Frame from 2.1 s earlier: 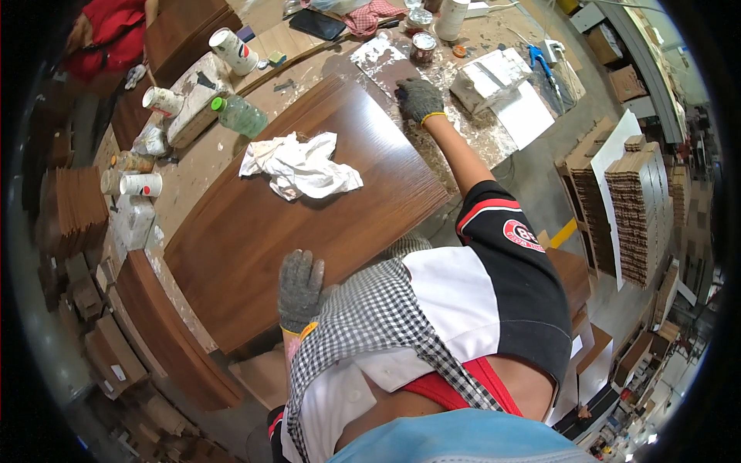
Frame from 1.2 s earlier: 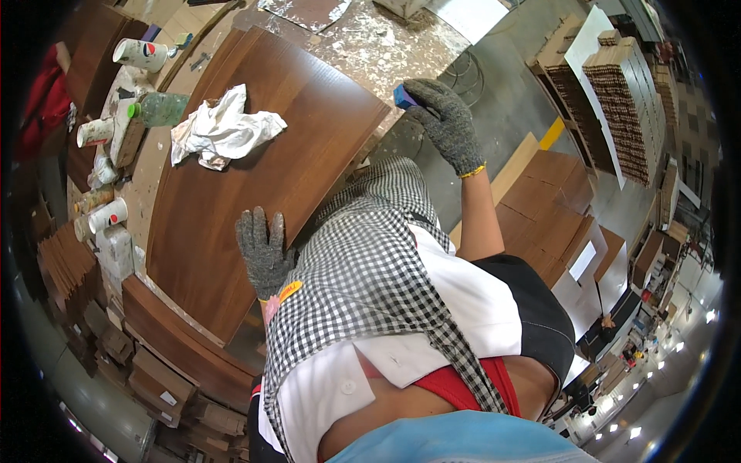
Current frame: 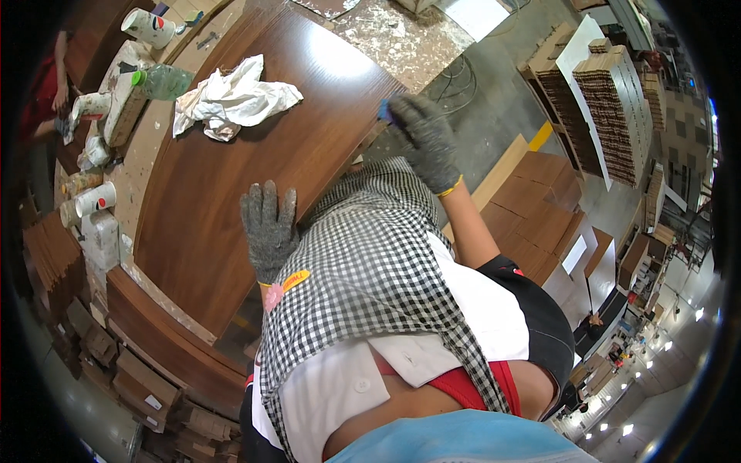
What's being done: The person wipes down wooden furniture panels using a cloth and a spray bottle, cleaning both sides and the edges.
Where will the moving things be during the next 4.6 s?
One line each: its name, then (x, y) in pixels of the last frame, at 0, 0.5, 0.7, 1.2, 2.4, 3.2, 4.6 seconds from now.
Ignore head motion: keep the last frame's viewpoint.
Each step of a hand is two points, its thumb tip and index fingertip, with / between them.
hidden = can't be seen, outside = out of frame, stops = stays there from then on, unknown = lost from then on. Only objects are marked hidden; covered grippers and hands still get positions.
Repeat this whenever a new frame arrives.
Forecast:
white cloth: (235, 101) (235, 101) (235, 101) (235, 101) (199, 276) (191, 267) (186, 285)
blue sanding block: (386, 110) (382, 60) (350, 45) outside (220, 66) (137, 251) (244, 357)
left hand: (292, 217)/(291, 190) (297, 218)/(281, 184) (304, 223)/(284, 191) (292, 231)/(285, 196) (227, 275)/(206, 264) (229, 267)/(214, 256) (253, 306)/(233, 291)
right hand: (401, 121)/(403, 97) (395, 67)/(388, 48) (361, 51)/(349, 34) outside (216, 67)/(218, 57) (134, 251)/(131, 247) (238, 347)/(233, 349)

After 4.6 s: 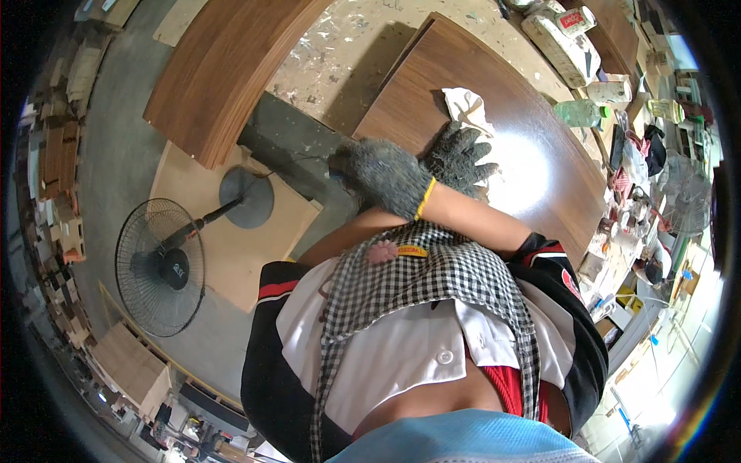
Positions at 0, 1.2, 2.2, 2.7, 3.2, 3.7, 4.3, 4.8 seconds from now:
large brown wooden panel: (492, 145) (496, 155) (484, 161) (487, 160) (478, 159) (478, 158) (487, 148) (490, 147)
white cloth: (469, 122) (445, 94) (435, 86) (417, 83) (420, 82) (425, 90) (446, 91) (448, 94)
blue sanding block: (336, 171) hidden (534, 262) (552, 276) (540, 267) hidden hidden hidden
left hand: (443, 202)/(455, 177) (435, 101)/(441, 81) (426, 82)/(441, 69) (416, 75)/(428, 61) (416, 73)/(428, 62) (427, 76)/(440, 68) (434, 90)/(444, 69) (436, 87)/(445, 69)
right hand: (355, 164)/(343, 153) (422, 204)/(418, 178) (513, 262)/(531, 258) (535, 274)/(549, 277) (522, 267)/(538, 268) (393, 207)/(383, 184) (358, 174)/(359, 148) (357, 179)/(359, 155)

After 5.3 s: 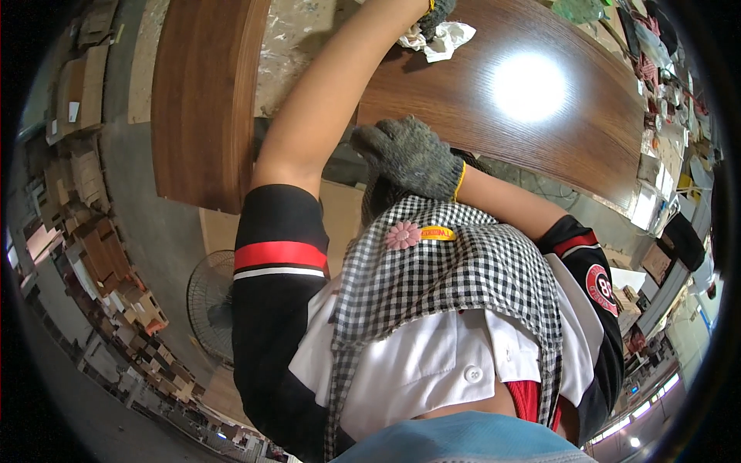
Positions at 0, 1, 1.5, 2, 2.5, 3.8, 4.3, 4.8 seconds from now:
large brown wooden panel: (507, 75) (488, 77) stops
white cloth: (440, 41) (348, 100) (498, 153) (587, 188) (349, 84) (601, 181) (610, 179) (557, 137)
blue sanding block: hidden (655, 148) (643, 125) stops
left hand: (420, 41)/(422, 17) (339, 111)/(327, 91) (494, 172)/(502, 160) (411, 56)/(380, 22) (343, 49)/(306, 76) (352, 75)/(314, 71) (330, 80)/(295, 78) (288, 76)/(262, 76)
right hand: (377, 164)/(365, 139) (650, 143)/(656, 145) (640, 97)/(644, 93) (605, 160)/(607, 137) (379, 138)/(351, 116) (584, 194)/(595, 184) (602, 199)/(612, 188) (553, 157)/(564, 137)

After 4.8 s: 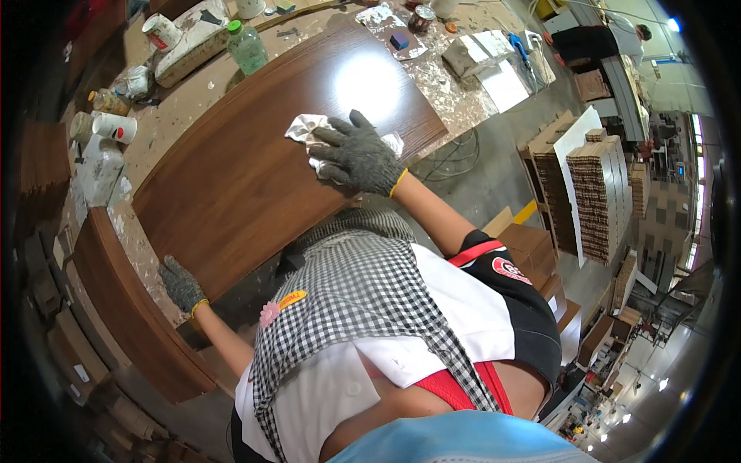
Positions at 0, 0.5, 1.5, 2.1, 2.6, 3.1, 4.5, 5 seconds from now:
white cloth: (324, 137) (403, 106) (297, 44) (202, 30) (299, 7) (212, 19) (322, 31) (216, 112)
clear green-capped plastic bottle: (247, 49) (247, 49) (247, 49) (227, 50) outside (229, 43) (224, 39) (224, 39)
left hand: (166, 255)/(159, 263) (241, 137)/(217, 119) (234, 82)/(226, 68) (185, 239)/(165, 237) (186, 237)/(162, 240) (178, 245)/(155, 247) (165, 283)/(163, 276) (163, 282)/(161, 277)
right hand: (338, 151)/(329, 131) (405, 99)/(405, 89) (292, 68)/(282, 44) (195, 37)/(199, 23) outside (206, 27)/(212, 10) (299, 49)/(302, 38) (217, 136)/(215, 126)

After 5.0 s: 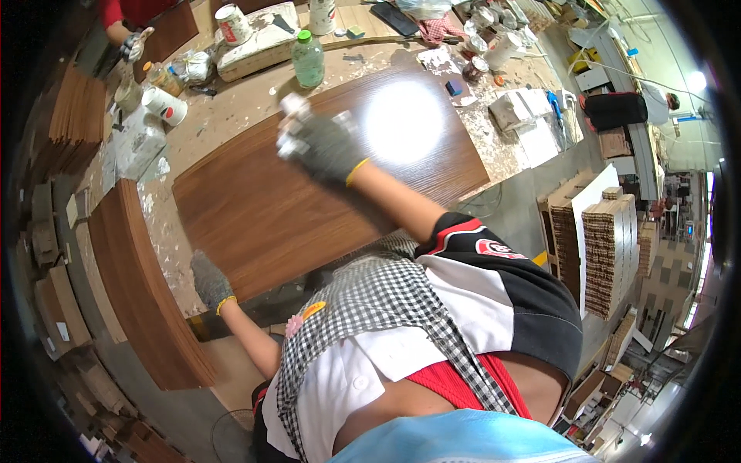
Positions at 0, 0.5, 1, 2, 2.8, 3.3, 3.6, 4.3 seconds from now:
large brown wooden panel: (324, 183) (324, 183) (324, 183) (303, 173) (296, 169) (299, 168) (300, 169) (283, 184)
white cloth: (299, 125) (359, 106) (332, 96) (180, 177) (202, 229) (223, 294) (233, 310) (274, 251)
left hand: (201, 259)/(197, 255) (200, 265)/(194, 257) (214, 279)/(209, 269) (239, 280)/(242, 283) (259, 267)/(244, 268) (258, 260)/(243, 273) (253, 259)/(231, 282) (213, 282)/(203, 269)
right hand: (297, 145)/(295, 135) (359, 130)/(361, 119) (323, 111)/(320, 95) (191, 215)/(189, 209) (215, 273)/(202, 267) (229, 292)/(213, 289) (234, 303)/(221, 297) (293, 250)/(279, 240)

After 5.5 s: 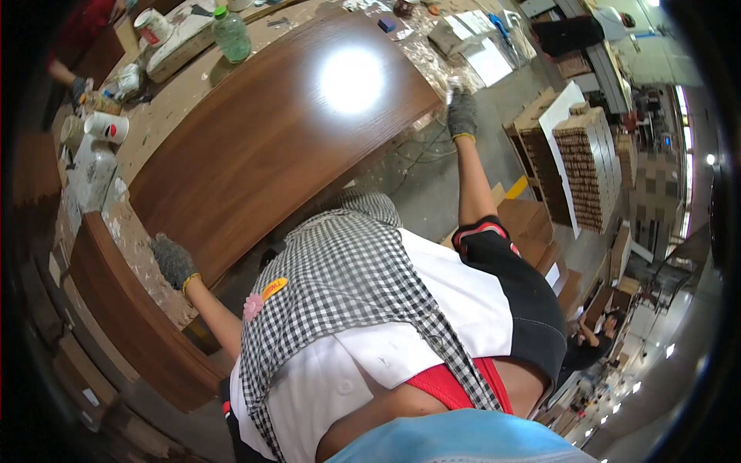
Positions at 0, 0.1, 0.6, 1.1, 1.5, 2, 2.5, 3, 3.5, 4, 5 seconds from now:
large brown wooden panel: (278, 133) (268, 145) (276, 141) (253, 156) (263, 142) (257, 145) (243, 157) (242, 127) (238, 133) (245, 132) (248, 133)
white cloth: (452, 95) (449, 89) (409, 73) (352, 34) (162, 159) (344, 15) (329, 29) outside outside (404, 19) outside
left hand: (166, 239)/(155, 237) (166, 244)/(155, 241) (165, 248)/(158, 245) (159, 250)/(151, 246) (162, 247)/(155, 245) (159, 251)/(150, 249) (131, 276)/(138, 279) (126, 285)/(120, 281) (117, 283)/(105, 290) (94, 289)/(84, 296) (87, 282)/(80, 288)
right hand: (451, 96)/(457, 86) (453, 98)/(460, 84) (401, 84)/(403, 72) (351, 40)/(355, 26) (153, 195)/(145, 187) (336, 22)/(339, 16) (322, 26)/(334, 17) outside outside (425, 7)/(423, 3) outside

